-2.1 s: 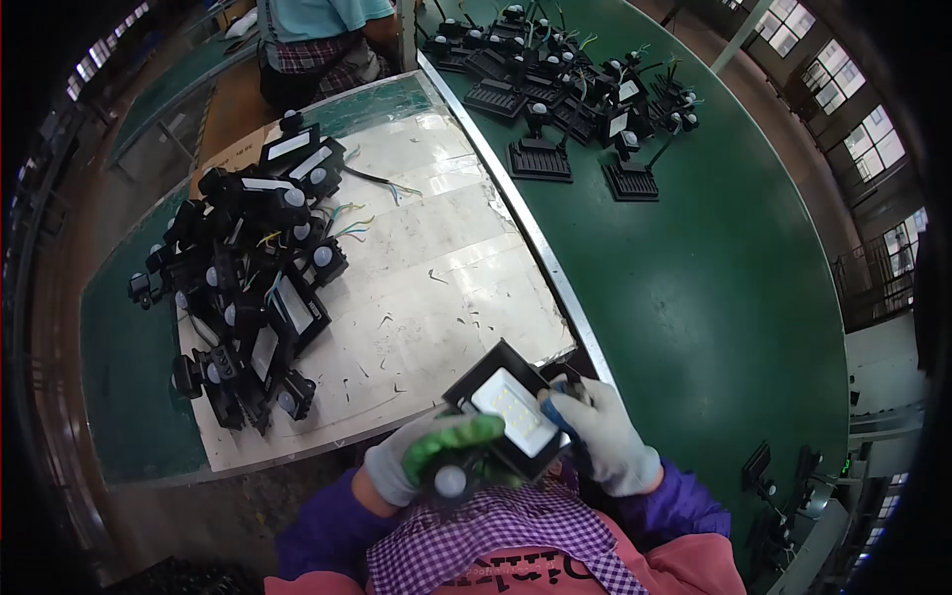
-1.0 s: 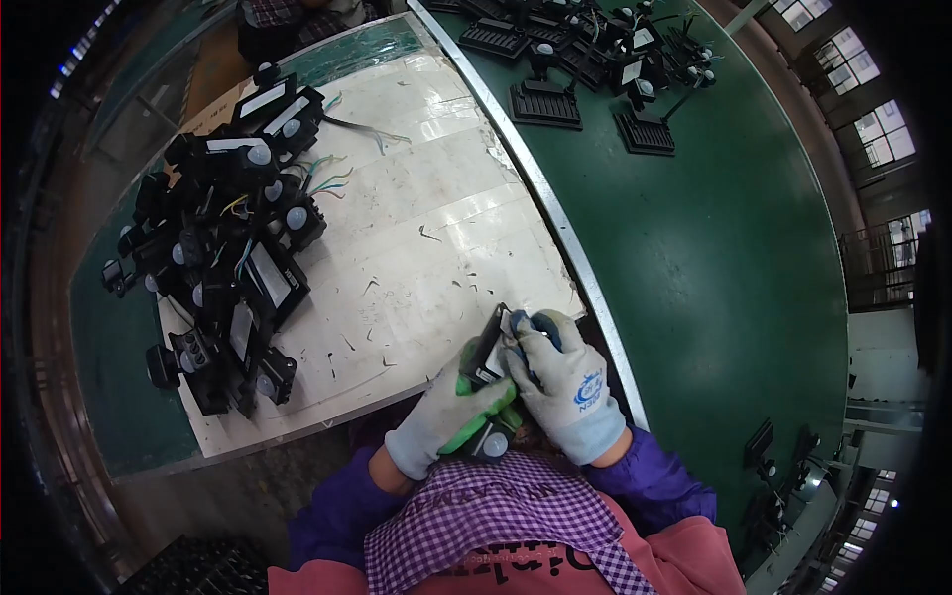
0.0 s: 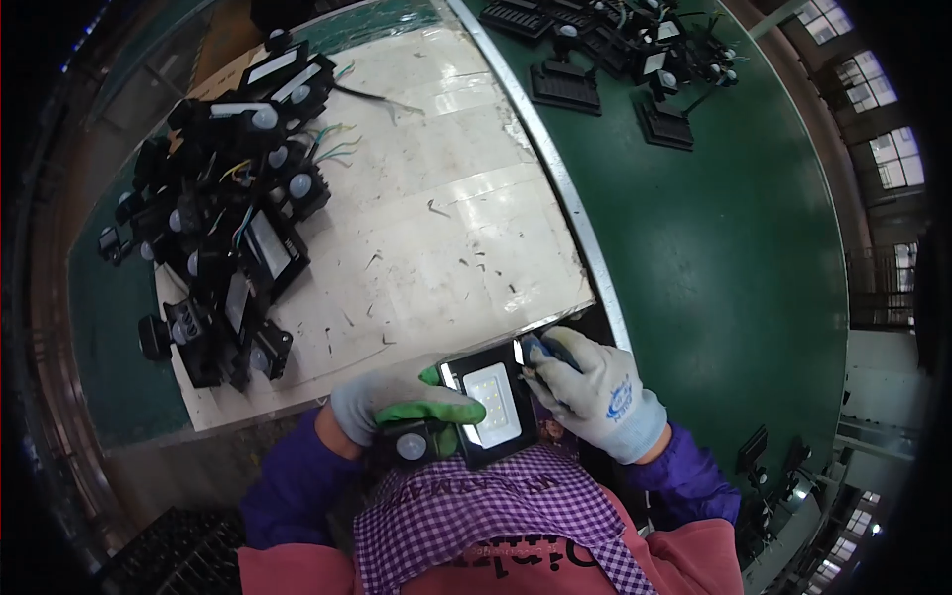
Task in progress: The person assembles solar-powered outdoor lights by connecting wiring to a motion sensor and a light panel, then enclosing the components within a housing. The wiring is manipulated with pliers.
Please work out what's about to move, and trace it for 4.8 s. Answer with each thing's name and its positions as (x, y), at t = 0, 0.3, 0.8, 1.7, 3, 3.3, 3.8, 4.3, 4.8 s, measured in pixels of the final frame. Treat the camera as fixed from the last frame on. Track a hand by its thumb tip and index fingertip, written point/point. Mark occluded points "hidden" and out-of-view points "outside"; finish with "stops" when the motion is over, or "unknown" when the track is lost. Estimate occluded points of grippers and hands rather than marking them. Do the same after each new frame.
black floodlight with motion sensor: (488, 405) (486, 439) (492, 446) (472, 354) (521, 265) (527, 259) (518, 274) stops
small metal scraper blade: (533, 353) (526, 396) (473, 414) (564, 361) (573, 186) (565, 217) hidden hidden hidden
left hand: (478, 416)/(495, 397) (474, 449)/(495, 425) (486, 455)/(497, 449) (446, 384)/(463, 380) (550, 303)/(517, 205) (555, 291)/(516, 196) (547, 313)/(500, 205) (543, 312)/(495, 210) (544, 309)/(504, 210)
right hand: (540, 384)/(538, 361) (536, 419)/(532, 404) (504, 429)/(489, 410) (566, 376)/(555, 362) (575, 205)/(569, 193) (565, 227)/(559, 205) (582, 362)/(575, 330) (554, 293)/(554, 284) (611, 305)/(613, 276)

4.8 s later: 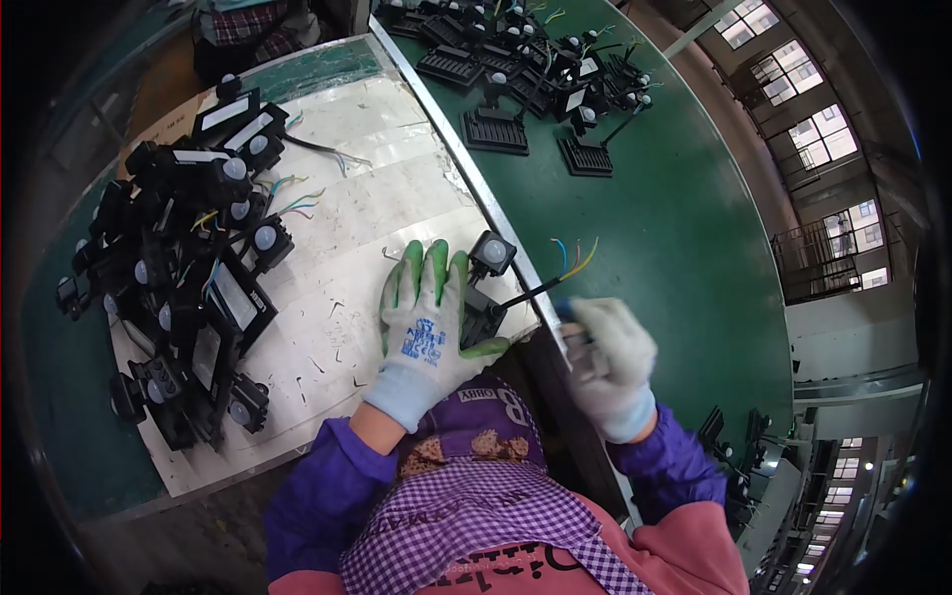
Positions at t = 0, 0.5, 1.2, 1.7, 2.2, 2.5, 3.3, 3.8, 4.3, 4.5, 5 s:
black floodlight with motion sensor: (470, 309) (426, 301) (428, 304) (429, 308) (432, 309) (444, 310) (553, 184) stops
black floodlight with motion sensor: (254, 132) (254, 132) (254, 132) (254, 132) (254, 132) (254, 132) (252, 135) (408, 225) (441, 278) (447, 293) (458, 304)
small metal scraper blade: hidden (558, 259) (591, 245) (597, 240) (586, 231) (604, 225) (512, 306) (460, 351) (496, 387) (496, 362) (495, 286)
left hand: (500, 335)/(457, 251) (503, 306)/(519, 278) (533, 292)/(535, 250) (539, 312)/(527, 290) (532, 289)/(532, 263) (544, 314)/(538, 271) (361, 258)/(369, 234) (401, 244)/(425, 234) (448, 304)/(454, 287) (456, 341)/(456, 301) (474, 348)/(472, 318)
right hand: (562, 320)/(561, 296) (530, 270)/(518, 261) (561, 252)/(542, 267) (564, 259)/(571, 277) (562, 243)/(541, 258) (575, 237)/(573, 260) (331, 162)/(346, 158) (447, 362)/(461, 357) (491, 401)/(486, 374) (526, 347)/(525, 306) (496, 315)/(509, 280)

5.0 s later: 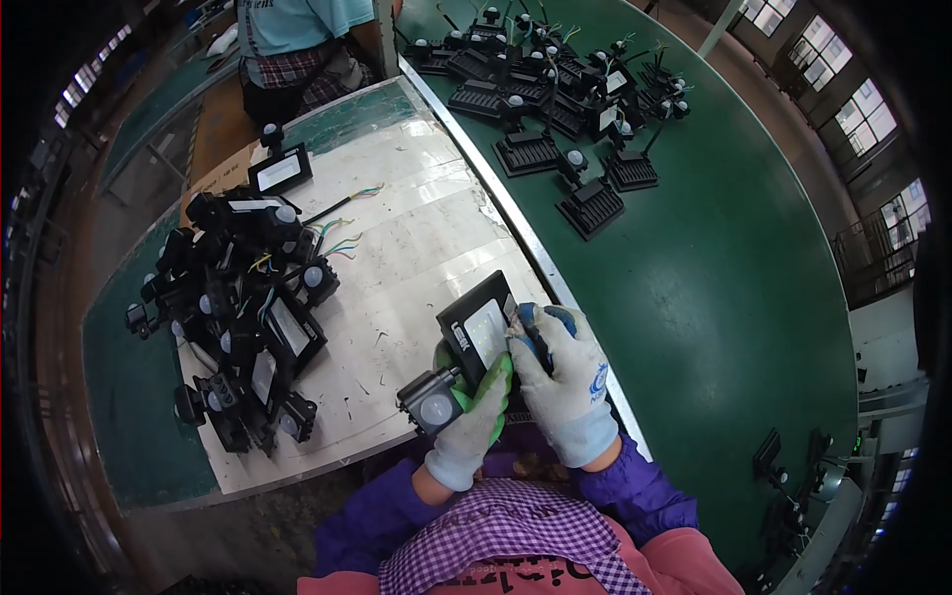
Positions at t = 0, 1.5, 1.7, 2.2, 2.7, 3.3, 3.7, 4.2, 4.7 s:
black floodlight with motion sensor: (488, 333) (481, 378) (472, 371) (482, 377) (485, 384) (499, 402) (476, 377) (487, 343) (518, 325)
small metal scraper blade: (513, 317) (519, 337) (559, 330) (557, 324) (555, 299) (553, 317) (559, 293) (566, 262) (540, 288)
left hand: (501, 374)/(502, 346) (462, 402)/(479, 386) (436, 361)/(478, 381) (448, 382)/(473, 372) (466, 397)/(473, 376) (468, 403)/(473, 378) (491, 399)/(484, 381) (491, 378)/(460, 297) (536, 353)/(516, 282)
right hand: (514, 344)/(527, 310) (515, 351)/(519, 321) (535, 350)/(532, 339) (534, 344)/(524, 326) (530, 320)/(518, 320) (524, 333)/(522, 332) (483, 381)/(480, 337) (544, 280)/(524, 281) (545, 296)/(550, 281)

